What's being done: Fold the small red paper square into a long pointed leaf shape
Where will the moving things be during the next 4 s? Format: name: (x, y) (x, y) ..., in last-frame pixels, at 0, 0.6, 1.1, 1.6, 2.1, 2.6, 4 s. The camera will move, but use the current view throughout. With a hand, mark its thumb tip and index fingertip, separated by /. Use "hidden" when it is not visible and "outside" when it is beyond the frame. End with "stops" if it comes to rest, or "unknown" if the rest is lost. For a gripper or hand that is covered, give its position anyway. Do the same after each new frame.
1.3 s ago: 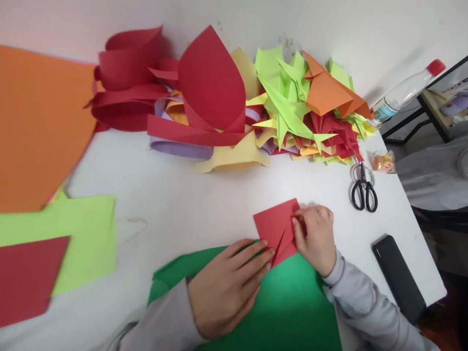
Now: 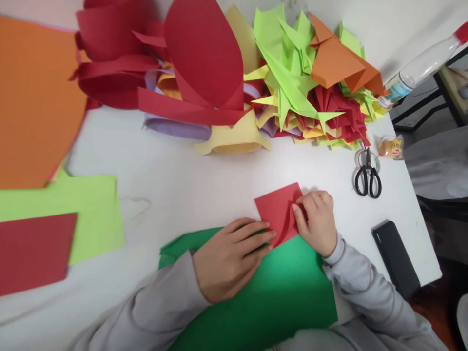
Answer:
left hand: (259, 259)/(275, 251) (275, 251)/(278, 241) (273, 253)/(279, 253) (266, 258)/(276, 254) (265, 260)/(272, 263) (262, 261)/(272, 265) (264, 275)/(280, 260)
right hand: (295, 205)/(295, 207) (301, 210)/(301, 216) (298, 210)/(299, 216) (295, 207)/(299, 212) (296, 205)/(299, 210) stops

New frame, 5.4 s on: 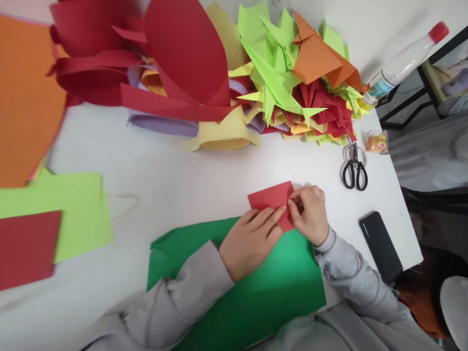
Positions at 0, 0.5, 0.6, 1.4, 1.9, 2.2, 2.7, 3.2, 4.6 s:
left hand: (276, 231)/(275, 231) (275, 230)/(274, 230) (275, 229)/(277, 226) (274, 229)/(283, 217) (274, 231)/(288, 216) (275, 231)/(287, 216) (276, 230)/(286, 217) (275, 242)/(276, 238) (288, 220)/(285, 218)
right hand: (291, 200)/(291, 201) (291, 200)/(296, 193) (291, 200)/(296, 193) (294, 201)/(300, 187) (293, 203)/(299, 187) (291, 207)/(298, 187) (293, 205)/(297, 186) (295, 203)/(298, 185) (296, 206)/(289, 203)

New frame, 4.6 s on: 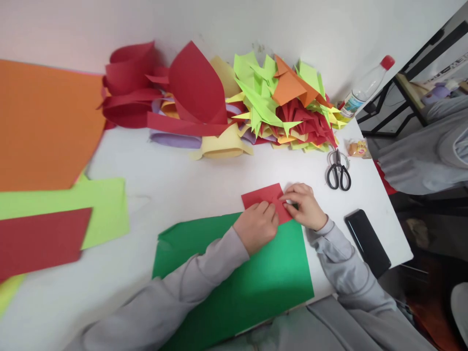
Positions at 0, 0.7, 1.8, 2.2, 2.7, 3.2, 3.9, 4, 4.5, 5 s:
small red folded paper square: (268, 201) (270, 205) (268, 212) (268, 212) (267, 211) (268, 208) (264, 209) stops
left hand: (275, 216)/(274, 216) (264, 218)/(263, 217) (260, 213)/(257, 207) (260, 214)/(257, 205) (260, 218)/(257, 199) (263, 221)/(258, 199) (257, 212)/(258, 198) stops
right hand: (284, 206)/(278, 203) (279, 210)/(281, 218) (288, 198)/(290, 198) (283, 203)/(288, 199) (283, 204)/(289, 203) (284, 203)/(288, 197) (273, 219)/(260, 211) (272, 221)/(260, 217) (274, 220)/(264, 220) (275, 221)/(265, 220)

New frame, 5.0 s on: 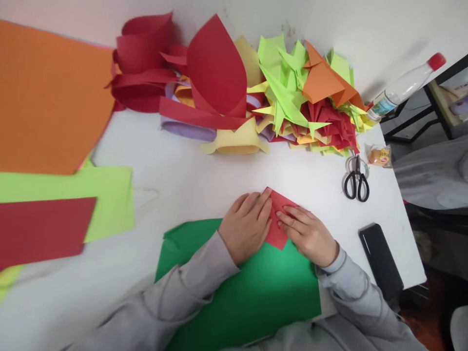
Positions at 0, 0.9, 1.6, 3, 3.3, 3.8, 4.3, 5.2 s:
left hand: (270, 218)/(272, 200) (276, 219)/(273, 199) (278, 222)/(274, 200) stops
right hand: (288, 229)/(277, 227) (287, 230)/(282, 229) (285, 228)/(281, 227) (287, 226)/(280, 224) (282, 228)/(275, 218) (280, 228)/(273, 218) (278, 227)/(274, 217) (286, 249)/(287, 231)

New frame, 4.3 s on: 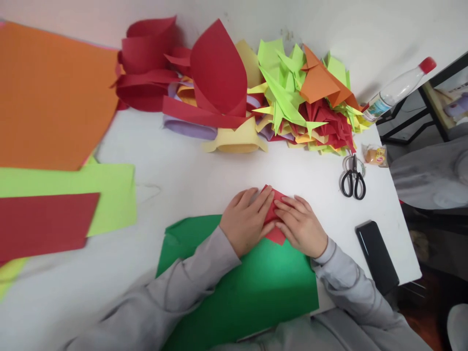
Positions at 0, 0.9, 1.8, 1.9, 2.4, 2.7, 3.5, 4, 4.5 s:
left hand: (276, 220)/(274, 194) (279, 218)/(274, 192) (278, 218)/(274, 194) (278, 218)/(274, 194) (279, 217)/(268, 188) (278, 216)/(270, 191) (277, 213)/(268, 193) (276, 217)/(268, 196) (275, 219)/(265, 191)
right hand: (276, 223)/(273, 213) (284, 244)/(285, 228) (281, 210)/(275, 201) (280, 209)/(274, 198) (278, 210)/(272, 195) (276, 207)/(269, 193) (267, 198)/(262, 185) (276, 191)/(271, 184) (271, 208)/(275, 205)

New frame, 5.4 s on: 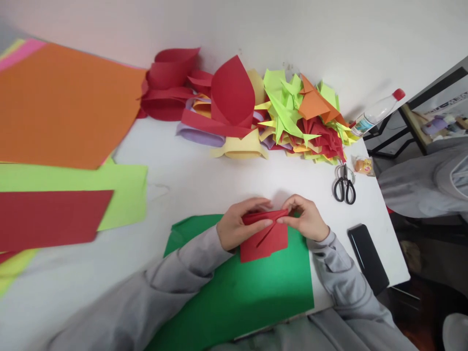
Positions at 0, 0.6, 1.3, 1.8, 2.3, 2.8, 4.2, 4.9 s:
small red folded paper square: (265, 233) (268, 234) (272, 237) (273, 227) (274, 211) (271, 206) (270, 196) (275, 199)
left hand: (269, 220)/(272, 207) (270, 224)/(269, 220) (276, 234)/(261, 236) (273, 225)/(269, 217) (271, 213)/(268, 199) (271, 217)/(267, 196) (272, 215)/(258, 185) (272, 219)/(261, 190)
right hand: (275, 220)/(283, 210) (276, 210)/(281, 213) (280, 204)/(284, 218) (283, 202)/(286, 210) (276, 209)/(275, 203) (278, 209)/(275, 205) (271, 213)/(270, 218) (271, 219)/(272, 197)

